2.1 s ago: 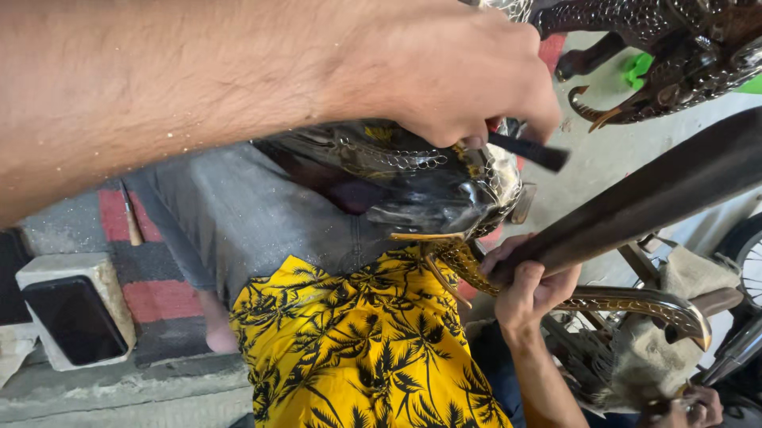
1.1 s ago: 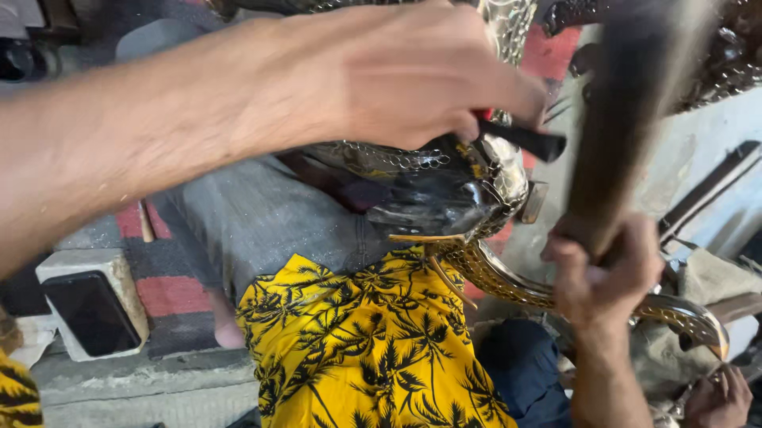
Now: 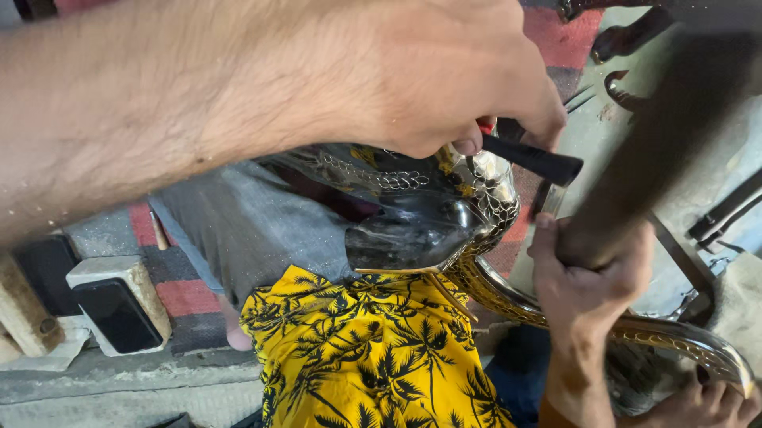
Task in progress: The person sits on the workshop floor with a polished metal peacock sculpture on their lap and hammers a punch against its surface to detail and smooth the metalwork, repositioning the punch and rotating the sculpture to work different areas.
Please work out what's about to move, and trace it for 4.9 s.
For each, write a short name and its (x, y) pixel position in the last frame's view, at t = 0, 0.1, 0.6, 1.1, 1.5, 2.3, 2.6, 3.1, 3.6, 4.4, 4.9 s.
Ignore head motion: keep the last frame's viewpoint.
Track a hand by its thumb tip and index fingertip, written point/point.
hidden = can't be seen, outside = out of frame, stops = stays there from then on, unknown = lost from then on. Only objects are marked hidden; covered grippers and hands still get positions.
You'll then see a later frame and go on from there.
dark metal punch with red band: (524, 155) (528, 144) (520, 114) (492, 97) (437, 84) (516, 96) (521, 115) (523, 154) (509, 182) (483, 116) (407, 104)
flat wooden mallet stick: (649, 143) (665, 232) (743, 200) (639, 74) (668, 40) (756, 198) (713, 229) (646, 149) (651, 269) (599, 101) (462, 34)
left hand: (474, 133)/(539, 139) (477, 125)/(537, 130) (481, 123)/(548, 87) (459, 125)/(501, 65) (434, 118)/(425, 75) (478, 126)/(528, 69) (475, 119)/(546, 80) (457, 124)/(527, 124) (465, 134)/(536, 154) (453, 133)/(495, 89) (423, 119)/(400, 85)
right hand: (555, 217)/(585, 223) (561, 222)/(597, 222) (718, 217)/(695, 247) (740, 132)/(713, 118) (713, 45)/(687, 37) (684, 226)/(683, 216) (638, 245)/(636, 256) (558, 218)/(603, 216) (543, 222)/(552, 233) (615, 208)/(640, 182) (653, 90)/(691, 65)

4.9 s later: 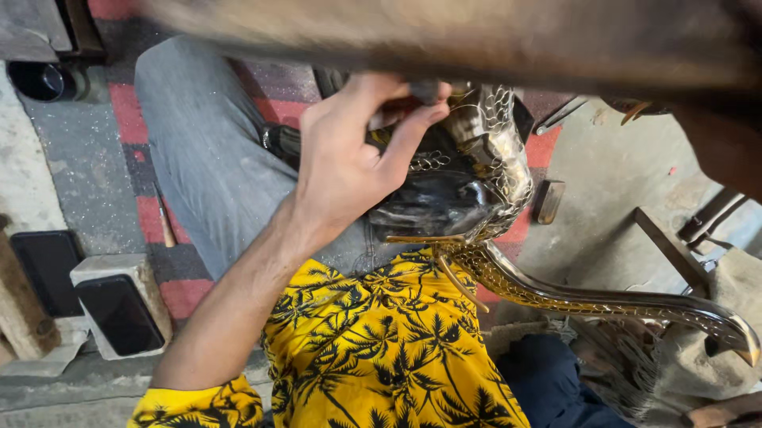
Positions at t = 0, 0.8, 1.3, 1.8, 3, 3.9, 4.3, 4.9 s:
dark metal punch with red band: (424, 93) (528, 107) (531, 132) (513, 164) (525, 122) hidden hidden (517, 97)
flat wooden mallet stick: (464, 42) (699, 148) (626, 130) (645, 164) (703, 188) (500, 66) (486, 69) (707, 121)
left hand: (439, 108)/(419, 74) (488, 113)/(543, 78) (468, 114)/(547, 105) (465, 130)/(520, 150) (479, 118)/(551, 94) (442, 118)/(428, 87) (431, 112)/(416, 88) (481, 121)/(523, 67)
right hand: (643, 91)/(677, 67) (605, 216)/(650, 201) (593, 228)/(612, 210) (545, 255)/(574, 241) (632, 193)/(630, 204) (647, 118)/(682, 101) (655, 111)/(685, 94) (622, 195)/(653, 191)

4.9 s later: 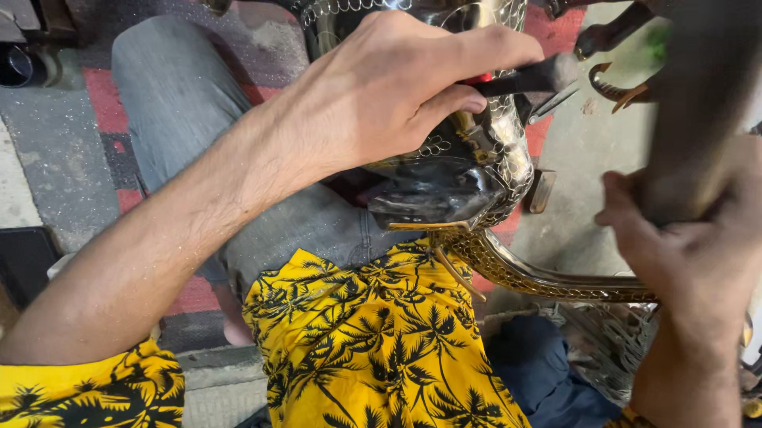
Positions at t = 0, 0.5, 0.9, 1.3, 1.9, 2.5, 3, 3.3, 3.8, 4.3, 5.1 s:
dark metal punch with red band: (519, 81) (520, 116) (517, 126) (495, 106) (455, 76) (485, 70) (492, 97) (504, 117) (499, 159) (487, 182) (525, 94)
flat wooden mallet stick: (700, 107) (679, 111) (616, 104) (571, 84) (688, 65) (662, 85) (580, 84) (701, 144) (636, 254) (547, 210) (708, 172)
left hand: (481, 106)/(526, 49) (467, 106)/(541, 94) (464, 108)/(536, 112) (457, 107)/(514, 87) (439, 107)/(438, 66) (460, 105)/(480, 45) (460, 116)/(494, 76) (454, 113)/(521, 103) (458, 128)/(514, 156) (487, 132)/(539, 137) (485, 106)/(542, 71)
right hand: (616, 182)/(646, 177) (590, 173)/(624, 179) (568, 171)/(616, 177) (599, 165)/(649, 157) (649, 128)/(687, 88) (601, 162)/(666, 101) (596, 186)/(663, 147) (577, 203)/(652, 168) (517, 259)/(557, 235) (490, 252)/(518, 240) (620, 182)/(657, 175)

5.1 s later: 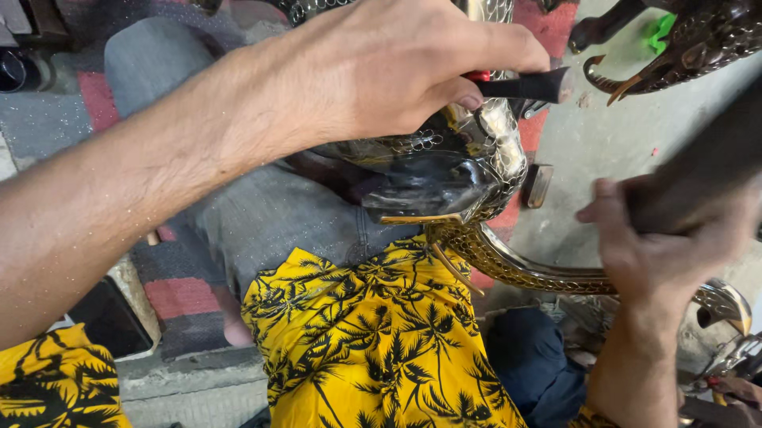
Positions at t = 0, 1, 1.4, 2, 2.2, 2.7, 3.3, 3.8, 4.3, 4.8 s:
dark metal punch with red band: (517, 87) (527, 98) (527, 125) (444, 90) (434, 90) (473, 103) (519, 119) (533, 127) (511, 162) (518, 132)
flat wooden mallet stick: (702, 160) (671, 130) (649, 117) (550, 20) (521, 20) (513, 73) (569, 113) (625, 93) (636, 196) (626, 163)
polished engraved metal sculpture: (448, 162) (453, 161) (462, 153) stops
left hand: (478, 100)/(532, 62) (475, 113)/(542, 74) (471, 121)/(550, 98) (447, 111)/(441, 81) (440, 108)/(430, 82) (451, 116)/(461, 79) (476, 123)/(537, 104) (482, 131)/(549, 122) (467, 134)/(524, 144) (465, 111)/(540, 115)
right hand: (615, 173)/(652, 165) (642, 124)/(661, 115) (585, 107)/(612, 99) (641, 67)/(668, 38) (647, 53)/(674, 18) (628, 79)/(658, 50) (562, 114)/(595, 106) (519, 114)/(539, 104) (537, 132)/(586, 136) (542, 122)/(557, 131)

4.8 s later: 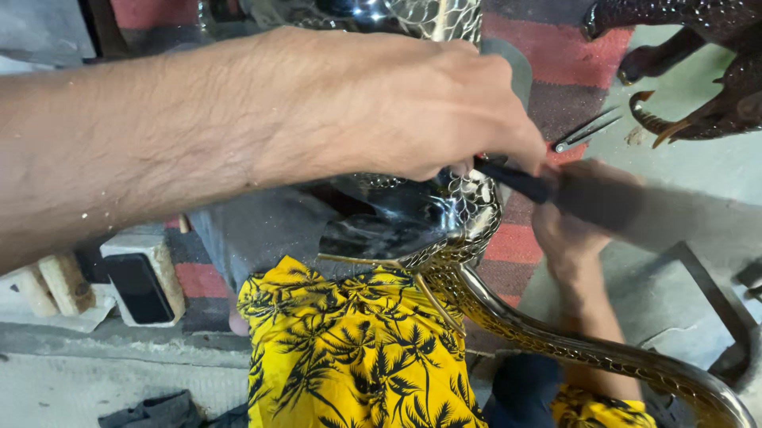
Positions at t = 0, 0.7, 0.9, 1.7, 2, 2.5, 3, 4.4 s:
dark metal punch with red band: (510, 177) (506, 114) (490, 106) (431, 107) (428, 101) (440, 97) (452, 93) (499, 197)
flat wooden mallet stick: (661, 220) (683, 90) (727, 65) (595, 41) (678, 44) (442, 75) (557, 32) (634, 262)
left hand: (456, 149)/(535, 161) (462, 129)/(505, 96) (452, 137)/(479, 90) (430, 133)/(424, 95) (430, 133)/(425, 87) (425, 135)/(421, 100) (443, 132)/(444, 83) (452, 171)/(517, 191)
right hand: (566, 162)/(584, 173) (632, 98)/(657, 106) (625, 83)/(652, 82) (598, 101)/(600, 95) (622, 96)/(633, 80) (614, 102)/(623, 70) (615, 70)/(606, 45) (556, 172)/(569, 186)

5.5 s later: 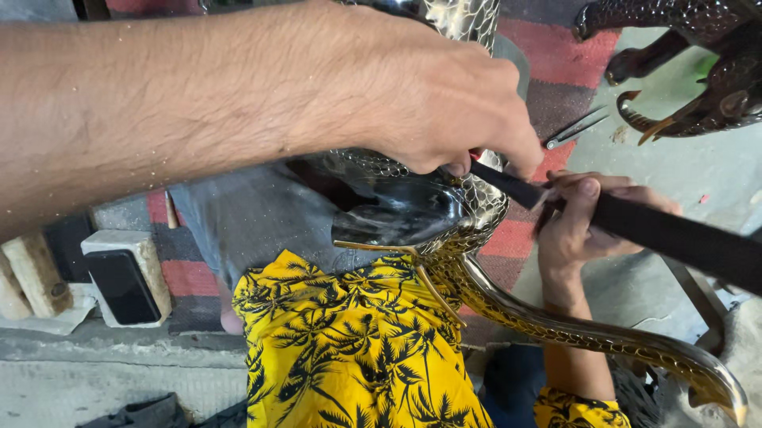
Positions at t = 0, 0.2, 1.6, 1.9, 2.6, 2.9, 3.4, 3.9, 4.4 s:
dark metal punch with red band: (502, 182) (497, 189) (433, 102) (436, 100) (442, 96) (436, 103) (476, 124) (496, 174) (484, 197)
flat wooden mallet stick: (673, 235) (572, 227) (460, 12) (365, 74) (519, 11) (442, 43) (508, 70) (644, 213) (617, 284)
left hand: (458, 174)/(530, 178) (453, 170)/(523, 183) (428, 131)/(425, 99) (423, 131)/(418, 113) (438, 126)/(437, 74) (433, 127)/(435, 86) (451, 138)/(474, 100) (452, 160)/(511, 163) (443, 162)/(510, 192)
right hand: (585, 176)/(619, 191) (560, 156)/(602, 172) (638, 77)/(650, 36) (617, 82)/(624, 46) (622, 92)/(666, 30) (614, 81)/(633, 45) (619, 102)/(649, 73) (594, 121)/(643, 122) (575, 142)/(600, 162)

